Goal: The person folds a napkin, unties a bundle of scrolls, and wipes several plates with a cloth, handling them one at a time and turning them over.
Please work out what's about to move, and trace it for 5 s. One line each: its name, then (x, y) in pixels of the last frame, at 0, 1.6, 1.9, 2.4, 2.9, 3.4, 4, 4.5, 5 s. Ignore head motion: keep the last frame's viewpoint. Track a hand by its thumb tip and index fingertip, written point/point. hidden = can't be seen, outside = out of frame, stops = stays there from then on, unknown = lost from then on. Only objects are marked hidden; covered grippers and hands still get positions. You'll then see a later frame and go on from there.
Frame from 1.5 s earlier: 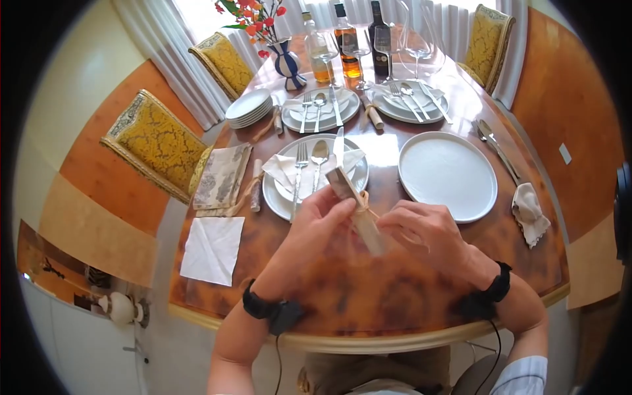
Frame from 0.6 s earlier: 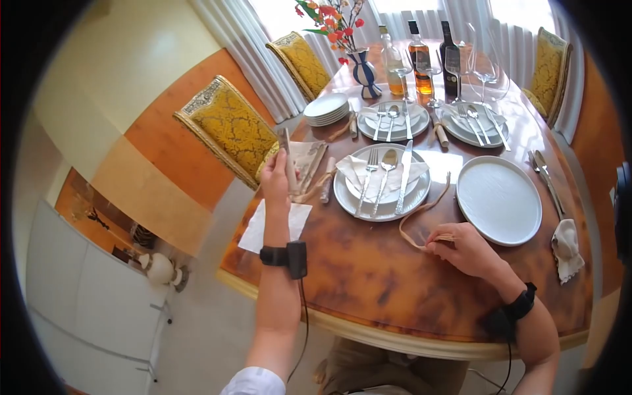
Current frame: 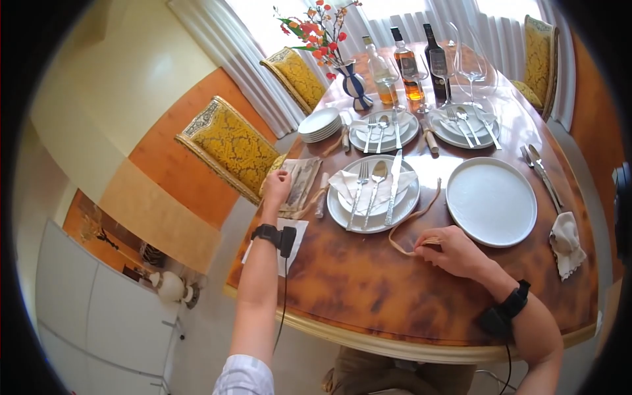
tan raffia ribbon: (397, 225) (418, 279) (386, 266) (340, 245) stops
rolled paper scroll: (322, 195) (322, 195) (322, 195) (322, 195) (322, 195) (323, 190) (321, 190) (423, 229) (415, 235)
tan raffia ribbon: (312, 200) (312, 200) (312, 200) (312, 200) (312, 200) (315, 196) (317, 192) (428, 240) (423, 231)
left hand: (289, 174)/(286, 174) (407, 303)/(417, 305) (352, 268)/(354, 273) (311, 233)/(316, 225) (321, 188)/(311, 190) (331, 191)/(321, 184) (314, 180)/(311, 185) (400, 210)/(402, 213) (418, 227)/(423, 225)
right hand: (420, 252)/(422, 249) (426, 237)/(423, 242) (431, 240)/(430, 243) (443, 237)/(451, 231) (441, 230)/(453, 232) (443, 230)/(454, 232) (443, 231)/(453, 232) (415, 252)/(414, 244) (409, 266)/(413, 268)

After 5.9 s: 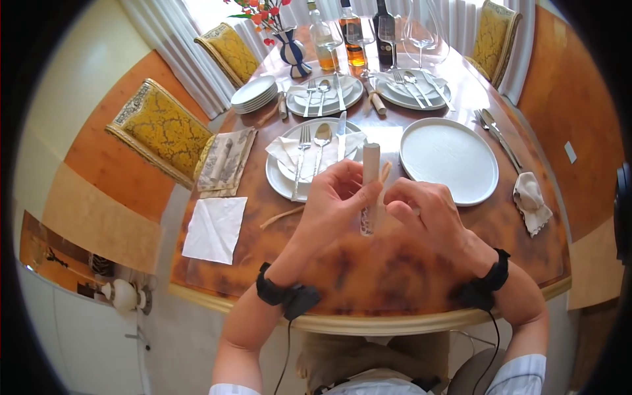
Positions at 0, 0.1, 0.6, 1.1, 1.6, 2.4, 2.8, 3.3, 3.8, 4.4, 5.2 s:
rolled paper scroll: (369, 189) (377, 195) (355, 182) (318, 161) (268, 152) (276, 153) (342, 172) (368, 186) (380, 208) stops
tan raffia ribbon: (383, 178) (392, 182) (373, 199) (352, 208) (340, 164) (336, 215) (344, 219) (295, 193) (303, 205) stops
left hand: (379, 184)/(373, 179) (385, 190)/(380, 184) (362, 168)/(361, 168) (312, 141)/(316, 140) (248, 131)/(253, 129) (274, 133)/(274, 131) (350, 172)/(345, 164) (371, 198)/(369, 186) (384, 219)/(383, 206) stops
right hand: (385, 206)/(393, 202) (385, 207)/(390, 201) (386, 223)/(393, 221) (385, 232)/(391, 232) (411, 167)/(413, 174) (398, 189)/(405, 189) (398, 201)/(402, 202) (398, 206)/(401, 204) stops

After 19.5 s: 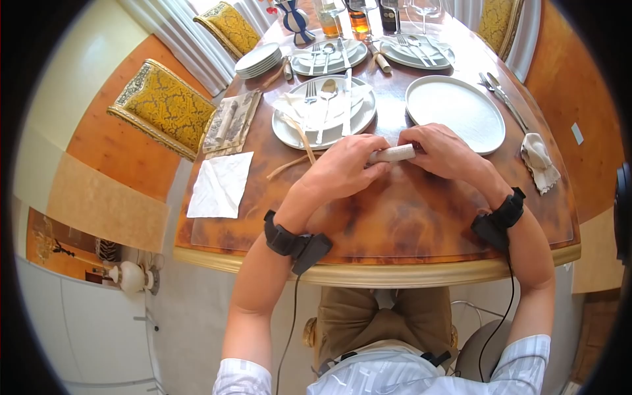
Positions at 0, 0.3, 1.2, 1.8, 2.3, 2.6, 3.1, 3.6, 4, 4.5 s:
rolled paper scroll: (389, 154) (390, 154) (379, 128) (346, 118) (367, 126) (365, 130) (367, 126) (374, 133) (325, 107) (288, 96)
tan raffia ribbon: (308, 149) (309, 149) (373, 164) (349, 165) (354, 156) (354, 156) (354, 156) (354, 156) (346, 167) (357, 128)
left hand: (389, 166)/(386, 153) (387, 168)/(385, 154) (379, 136)/(375, 132) (340, 98)/(358, 102) (373, 116)/(371, 110) (372, 114)/(370, 107) (381, 123)/(372, 110) (385, 135)/(379, 122) (339, 91)/(343, 93) (300, 81)/(298, 74)
right hand: (410, 153)/(408, 148) (410, 153)/(408, 148) (402, 152)/(405, 151) (402, 139)/(408, 137) (382, 148)/(378, 150) (382, 149)/(375, 162) (381, 161)/(375, 161) (403, 129)/(399, 124) (397, 160)/(399, 154) (400, 135)/(406, 132)

